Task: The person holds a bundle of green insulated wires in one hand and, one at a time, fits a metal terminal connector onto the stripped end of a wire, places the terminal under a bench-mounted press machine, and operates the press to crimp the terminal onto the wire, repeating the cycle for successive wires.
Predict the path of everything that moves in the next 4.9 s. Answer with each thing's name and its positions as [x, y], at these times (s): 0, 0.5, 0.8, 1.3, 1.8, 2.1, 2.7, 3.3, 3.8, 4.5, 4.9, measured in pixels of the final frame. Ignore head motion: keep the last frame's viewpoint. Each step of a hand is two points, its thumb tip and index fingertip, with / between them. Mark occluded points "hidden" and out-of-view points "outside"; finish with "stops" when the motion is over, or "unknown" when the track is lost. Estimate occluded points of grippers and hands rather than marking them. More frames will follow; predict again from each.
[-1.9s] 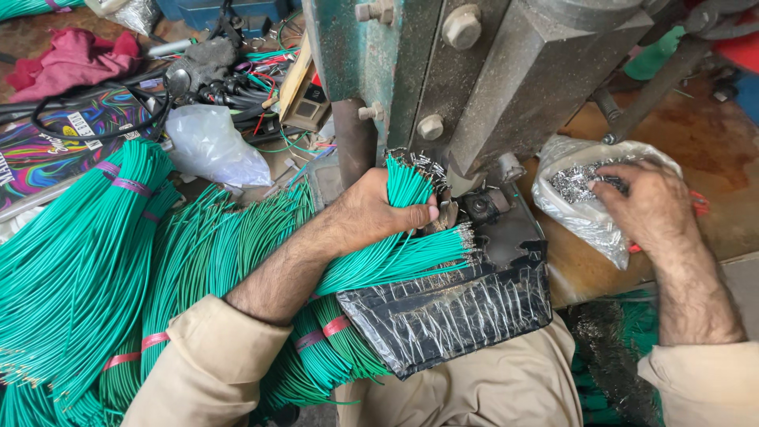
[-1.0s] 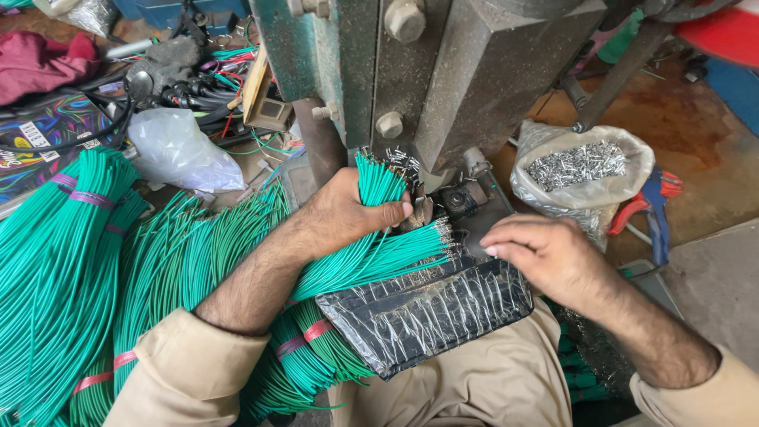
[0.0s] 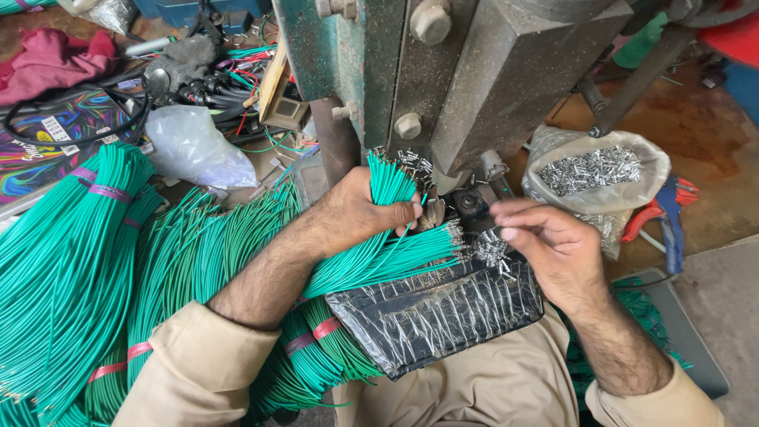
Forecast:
single green wire: hidden hidden hidden hidden hidden hidden [427, 198] [423, 227] hidden hidden hidden
right hand: [508, 234]/[507, 223] [459, 196]/[454, 192] [452, 200]/[448, 197] [455, 205]/[448, 197] [490, 257]/[493, 248] [493, 216]/[488, 207] [450, 198]/[447, 196] [470, 220]/[463, 214] [481, 245]/[477, 236] [458, 194]/[453, 191] [449, 196]/[444, 191]

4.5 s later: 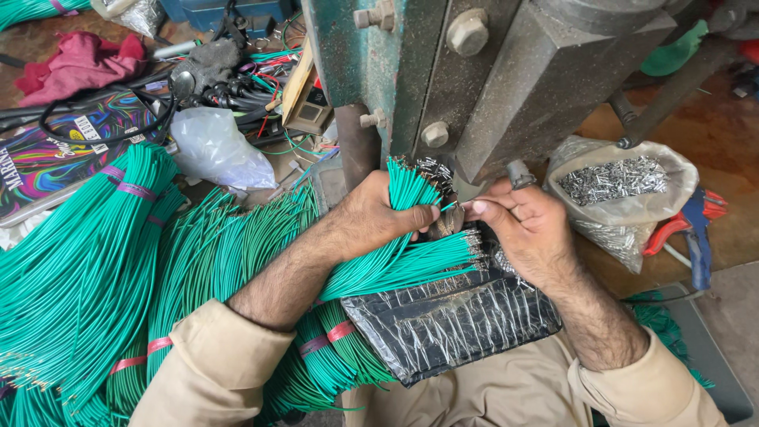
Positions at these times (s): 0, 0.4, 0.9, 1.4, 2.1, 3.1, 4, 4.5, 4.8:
single green wire: [448, 206] [447, 208] [448, 208] [448, 239] hidden hidden hidden hidden hidden
right hand: [480, 207]/[475, 203] [470, 208]/[465, 203] [471, 210]/[469, 208] [504, 244]/[497, 236] [525, 237]/[522, 225] [470, 208]/[467, 204] [524, 234]/[518, 222] [517, 247]/[509, 233] [523, 257]/[526, 250]

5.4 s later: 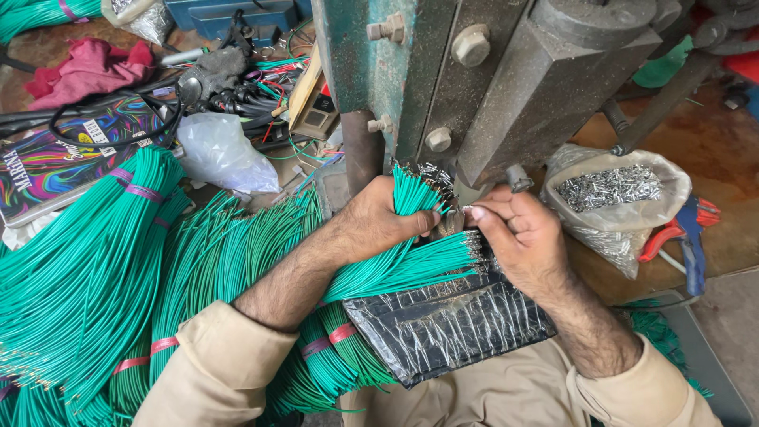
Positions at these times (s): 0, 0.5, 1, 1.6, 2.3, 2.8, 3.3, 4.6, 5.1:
bundle of green wires: [412, 197] [412, 197] [412, 197] [414, 199] [420, 217] [414, 205] [414, 199] stops
single green wire: [445, 211] [448, 213] [449, 212] [449, 215] [459, 230] [452, 222] [450, 214] hidden hidden
left hand: [436, 221]/[437, 222] [436, 219]/[434, 219] [437, 223]/[437, 222] [439, 225]/[437, 228] [448, 243]/[450, 231] [441, 232]/[439, 228] [438, 225]/[438, 222] stops
right hand: [480, 214]/[479, 205] [471, 213]/[468, 210] [477, 209]/[469, 204] [472, 210]/[469, 206] [473, 212]/[474, 208] [516, 247]/[507, 238] [508, 215]/[502, 205] [516, 250]/[505, 238] [514, 243]/[510, 237]

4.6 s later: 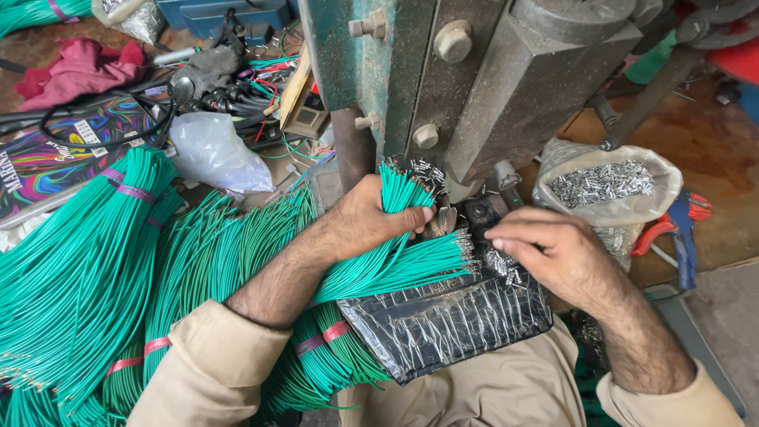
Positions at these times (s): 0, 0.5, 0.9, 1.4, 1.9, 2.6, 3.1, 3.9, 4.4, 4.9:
right hand: [505, 246]/[495, 234] [503, 239]/[500, 233] [504, 236]/[503, 228] [504, 210]/[500, 200] [460, 209]/[458, 207] [460, 209]/[457, 207] [464, 214]/[457, 207] [502, 213]/[497, 202] [460, 209]/[457, 208] [461, 209]/[461, 208]

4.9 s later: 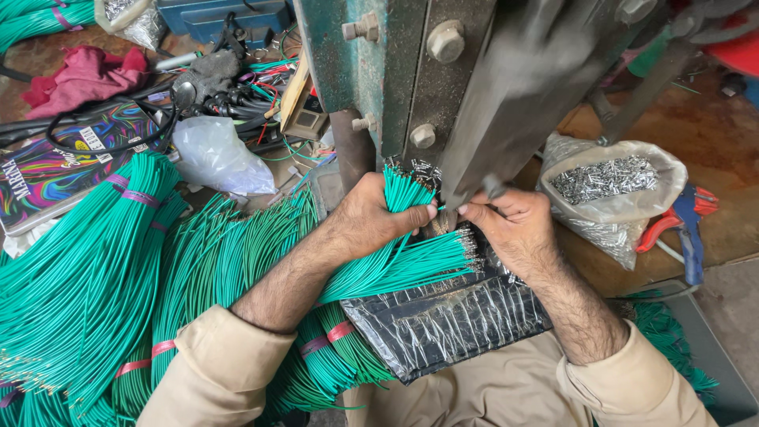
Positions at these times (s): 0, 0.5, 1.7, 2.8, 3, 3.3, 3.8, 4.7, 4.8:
left hand: [432, 216]/[430, 214] [432, 220]/[434, 209] [421, 218]/[424, 211] [434, 227]/[433, 223] [434, 217]/[429, 217] [439, 221]/[432, 229] [437, 219]/[431, 227] [428, 215]/[427, 217] [428, 213]/[427, 216]
right hand: [464, 208]/[465, 207] [502, 237]/[495, 227] [464, 208]/[459, 205] [506, 243]/[508, 233] [510, 243]/[508, 237] [506, 243]/[502, 237] [507, 241]/[505, 232] [470, 204]/[467, 197] [473, 203]/[468, 197]

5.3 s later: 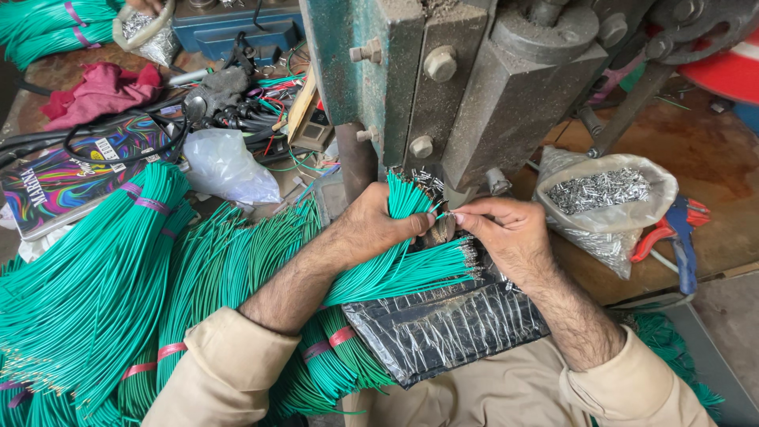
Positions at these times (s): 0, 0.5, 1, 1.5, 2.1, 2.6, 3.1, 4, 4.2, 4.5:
right hand: [461, 220]/[458, 213] [461, 218]/[457, 213] [497, 269]/[492, 260] [468, 216]/[464, 210] [462, 217]/[460, 210] [508, 255]/[505, 244] [503, 218]/[498, 212] [462, 217]/[458, 212] [472, 230]/[464, 220] [523, 262]/[513, 248]

